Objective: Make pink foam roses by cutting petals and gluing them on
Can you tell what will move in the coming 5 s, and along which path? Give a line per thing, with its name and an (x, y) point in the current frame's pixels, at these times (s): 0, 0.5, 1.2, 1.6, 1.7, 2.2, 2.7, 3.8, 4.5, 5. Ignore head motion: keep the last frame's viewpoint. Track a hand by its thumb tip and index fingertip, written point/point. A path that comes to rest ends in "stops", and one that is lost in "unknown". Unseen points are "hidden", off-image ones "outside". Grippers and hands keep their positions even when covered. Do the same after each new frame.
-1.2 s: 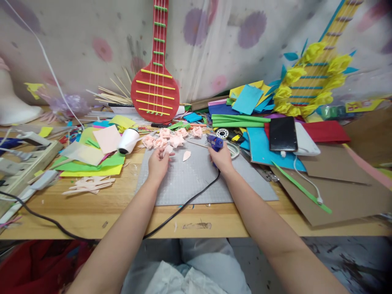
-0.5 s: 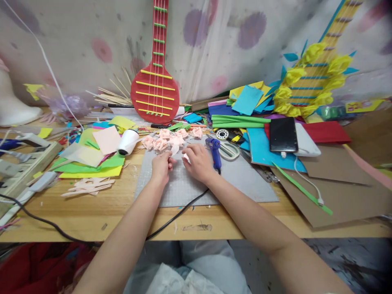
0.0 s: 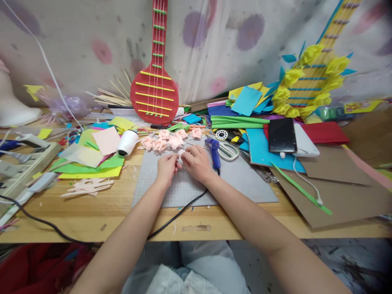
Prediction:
pink foam rose: (175, 142) (178, 140) (180, 155) (180, 156) (180, 156) (181, 155) (181, 155) (181, 156) (180, 150) (182, 144)
pink foam petal: (179, 161) (194, 155) (197, 148) (186, 154) (185, 153) (185, 153) (184, 154) hidden hidden hidden
left hand: (179, 155)/(181, 159) (181, 147)/(172, 132) (180, 159)/(177, 140) (179, 160)/(174, 139) (178, 161)/(175, 139) (184, 159)/(174, 138) (184, 159)/(175, 139) (185, 159)/(177, 139) (184, 155)/(174, 135) (186, 152)/(179, 131)
right hand: (183, 156)/(182, 158) (191, 154)/(190, 155) (193, 145)/(196, 147) (184, 152)/(186, 153) (183, 153)/(186, 154) (184, 150)/(188, 152) (185, 150)/(188, 152) (183, 150)/(190, 149) unknown

